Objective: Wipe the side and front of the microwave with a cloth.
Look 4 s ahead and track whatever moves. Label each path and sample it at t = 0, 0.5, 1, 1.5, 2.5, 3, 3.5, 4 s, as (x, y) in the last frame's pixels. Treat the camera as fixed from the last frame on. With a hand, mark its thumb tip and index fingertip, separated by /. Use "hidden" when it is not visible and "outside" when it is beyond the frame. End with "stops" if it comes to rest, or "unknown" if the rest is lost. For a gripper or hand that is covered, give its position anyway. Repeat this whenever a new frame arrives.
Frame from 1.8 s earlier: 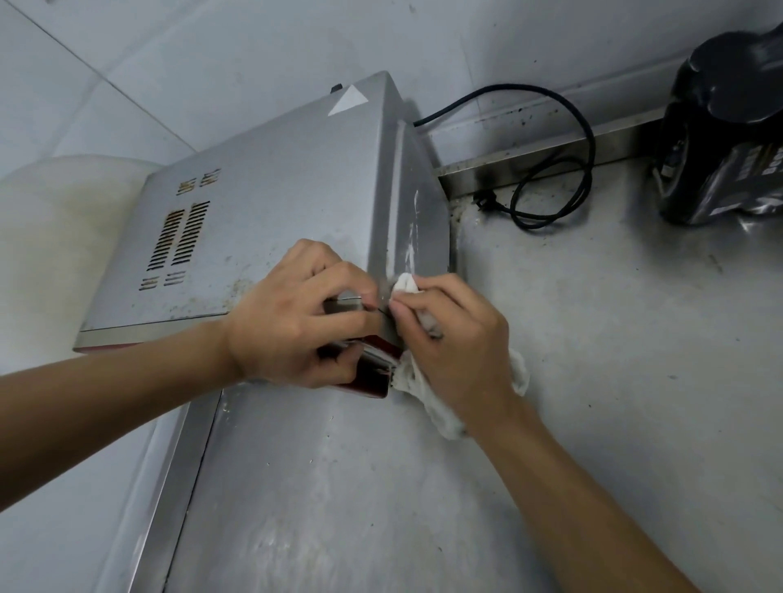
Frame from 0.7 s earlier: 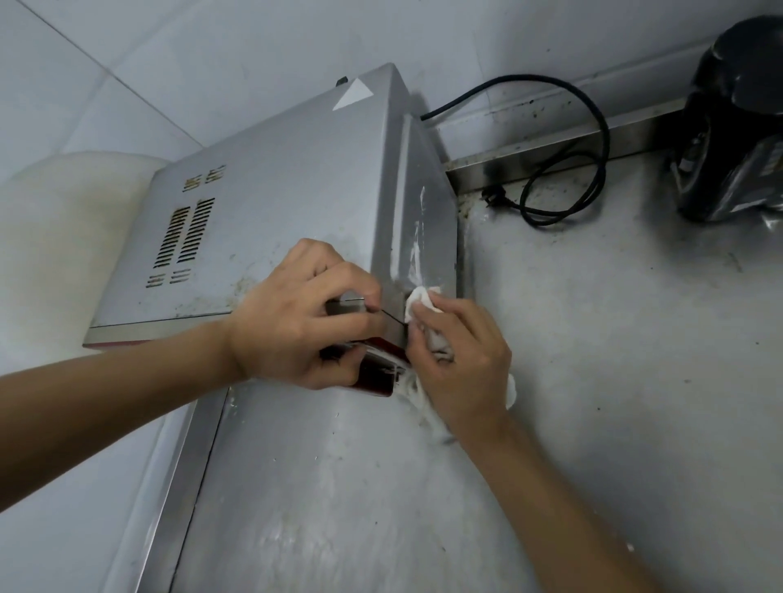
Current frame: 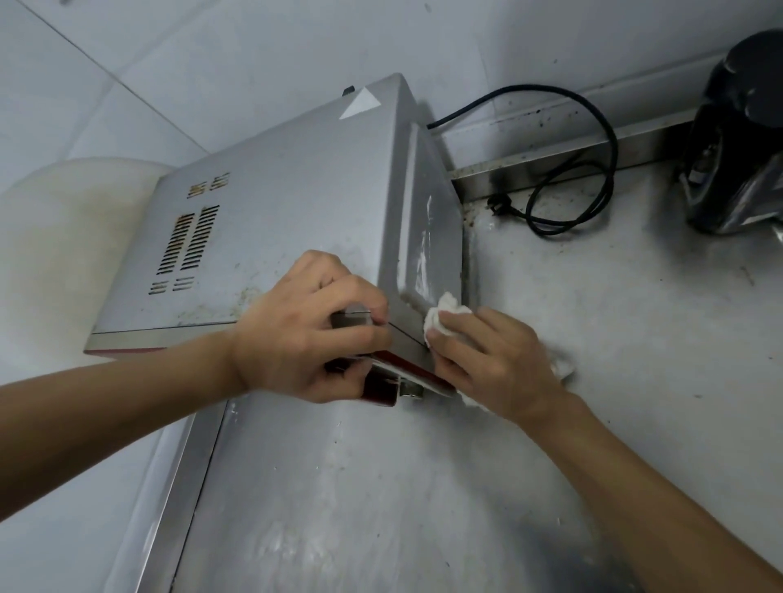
white cloth: (445, 318) (433, 301) (430, 286) (431, 282) (447, 275) (468, 322) (470, 334) (430, 308)
right hand: (440, 329)/(440, 326) (427, 316)/(428, 315) (421, 308)/(431, 314) (431, 296)/(433, 303) (440, 258)/(442, 268) (447, 254)/(448, 261) (447, 272)/(447, 276) (422, 317)/(423, 316)

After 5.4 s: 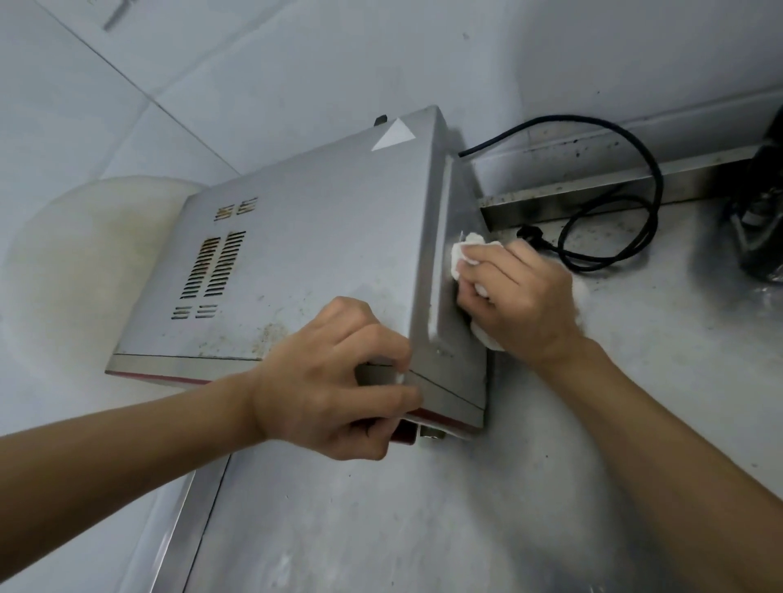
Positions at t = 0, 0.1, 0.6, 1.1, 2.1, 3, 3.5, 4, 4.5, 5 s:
white cloth: (471, 259) (492, 327) (502, 334) (480, 273) (456, 276) (498, 318) (501, 297) (560, 342) (527, 351) (467, 346)
right hand: (475, 260)/(475, 270) (483, 261)/(484, 272) (483, 254)/(486, 265) (466, 197)/(466, 207) (465, 270)/(462, 271) (485, 232)/(481, 242) (489, 224)/(488, 233) (484, 338)/(483, 333) (496, 369)/(482, 342) (465, 361)/(466, 363)

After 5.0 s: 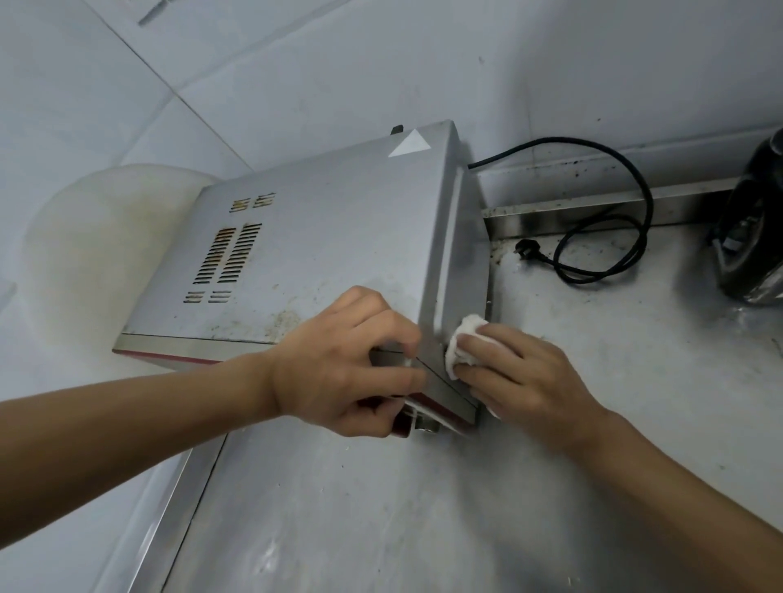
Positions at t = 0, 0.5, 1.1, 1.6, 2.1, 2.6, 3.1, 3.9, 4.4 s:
white cloth: (467, 342) (454, 334) (469, 331) (483, 330) (484, 332) (491, 333) (479, 277) (482, 277) (497, 300)
right hand: (465, 356)/(466, 358) (453, 346)/(447, 340) (460, 356)/(454, 341) (472, 352)/(474, 350) (479, 335)/(478, 334) (490, 338)/(486, 302) (486, 288)/(483, 255) (484, 290)/(486, 291) (496, 333)/(489, 326)

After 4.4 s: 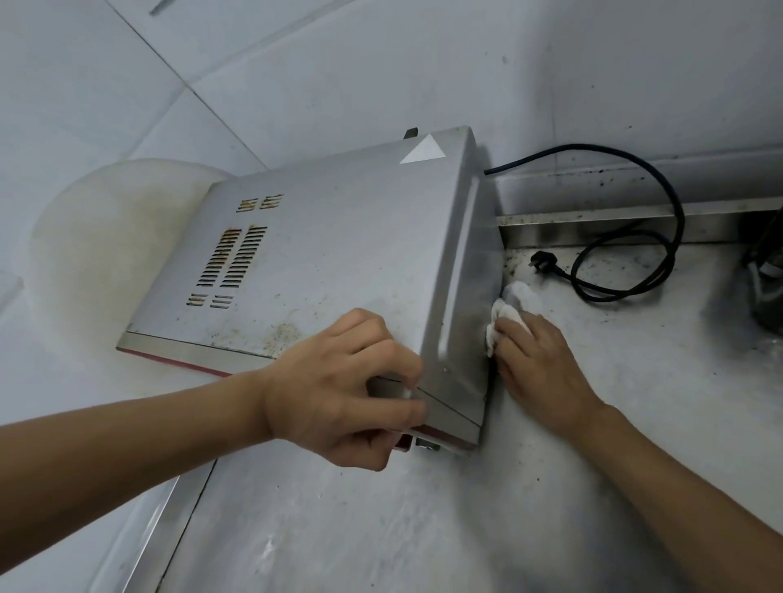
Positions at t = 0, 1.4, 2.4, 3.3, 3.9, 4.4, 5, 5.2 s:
white cloth: (508, 315) (481, 297) (484, 354) (476, 378) (506, 318) (512, 332) (507, 584) (515, 581)
left hand: (398, 406)/(421, 396) (397, 404)/(421, 394) (398, 405)/(421, 395) (402, 408)/(417, 396) (399, 405)/(413, 399) (406, 414)/(412, 396) (389, 476)/(409, 471) (462, 575)/(484, 559)
right hand: (506, 350)/(498, 343) (482, 307)/(485, 318) (472, 385)/(479, 390) (475, 382)/(490, 393) (493, 227)/(488, 227) (491, 359)/(488, 369) outside (531, 498)/(601, 485)

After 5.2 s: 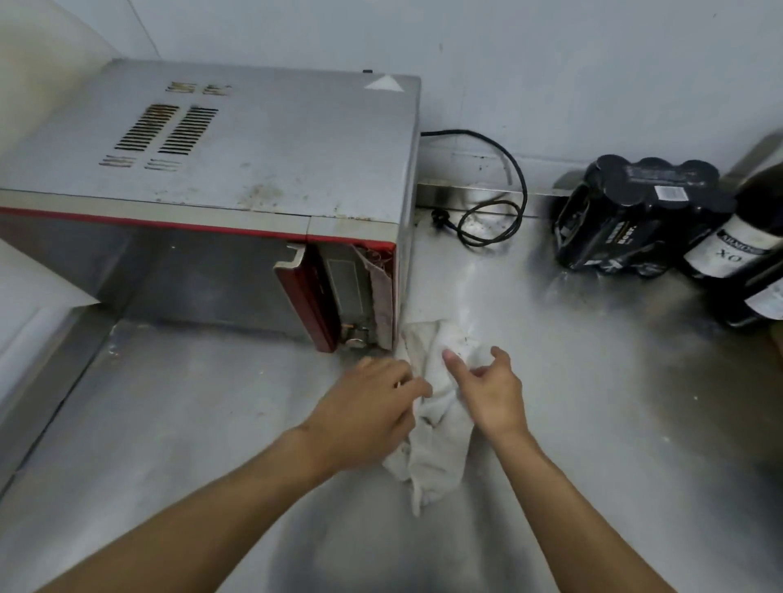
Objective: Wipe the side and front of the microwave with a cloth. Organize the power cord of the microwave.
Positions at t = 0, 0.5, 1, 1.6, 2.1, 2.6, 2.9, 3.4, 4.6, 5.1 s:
white cloth: (438, 410) (466, 414) (562, 361) (503, 481) (485, 450) (567, 477) (658, 539) (659, 555) hidden hidden
black power cord: (503, 203) (503, 203) (503, 203) (503, 203) (503, 203) (503, 203) (503, 203) (503, 203) (516, 218) (611, 102)
left hand: (407, 402)/(420, 391) (444, 378)/(454, 371) (508, 353)/(494, 322) (467, 451)/(466, 431) (485, 514)/(483, 446) (589, 540)/(582, 503) outside/(679, 580) (657, 569)/(630, 521) (499, 245)/(492, 249) (596, 128)/(602, 131)
right hand: (449, 351)/(486, 349) (512, 379)/(491, 340) (652, 329)/(692, 302) (545, 467)/(541, 432) (501, 475)/(508, 422) (594, 509)/(591, 460) outside/(682, 556) outside/(689, 548) (515, 247)/(512, 241) (632, 154)/(626, 113)

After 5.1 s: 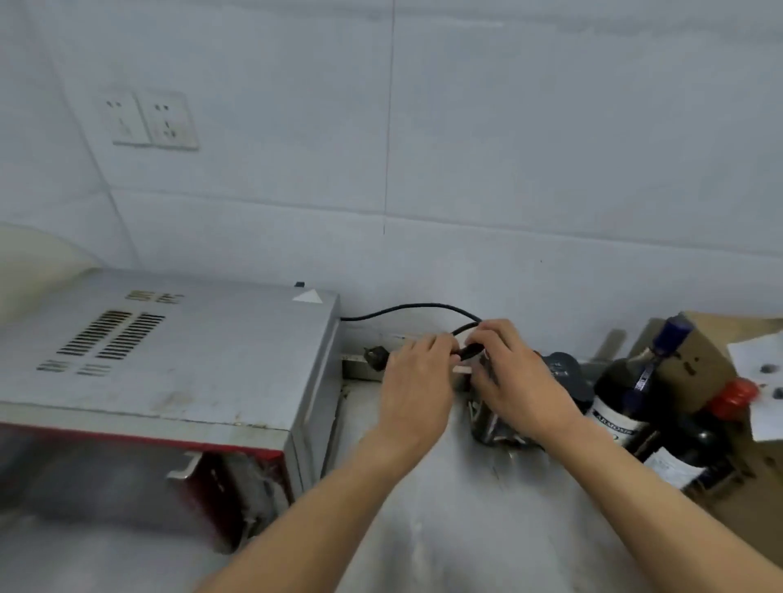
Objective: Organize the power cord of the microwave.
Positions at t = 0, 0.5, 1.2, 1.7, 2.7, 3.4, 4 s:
black power cord: (462, 330) (343, 234) (185, 196) (183, 199) (108, 127) (284, 140) (342, 63)
left hand: (445, 354)/(451, 356) (309, 196)/(315, 211) (111, 155)/(113, 173) (119, 122)/(124, 142) (171, 211)/(142, 193) (229, 179)/(223, 165) outside/(102, 18)
right hand: (476, 372)/(462, 346) (358, 239)/(353, 223) (199, 192)/(220, 188) (192, 215)/(193, 191) (138, 108)/(139, 108) (274, 187)/(248, 210) (406, 209)/(391, 216)

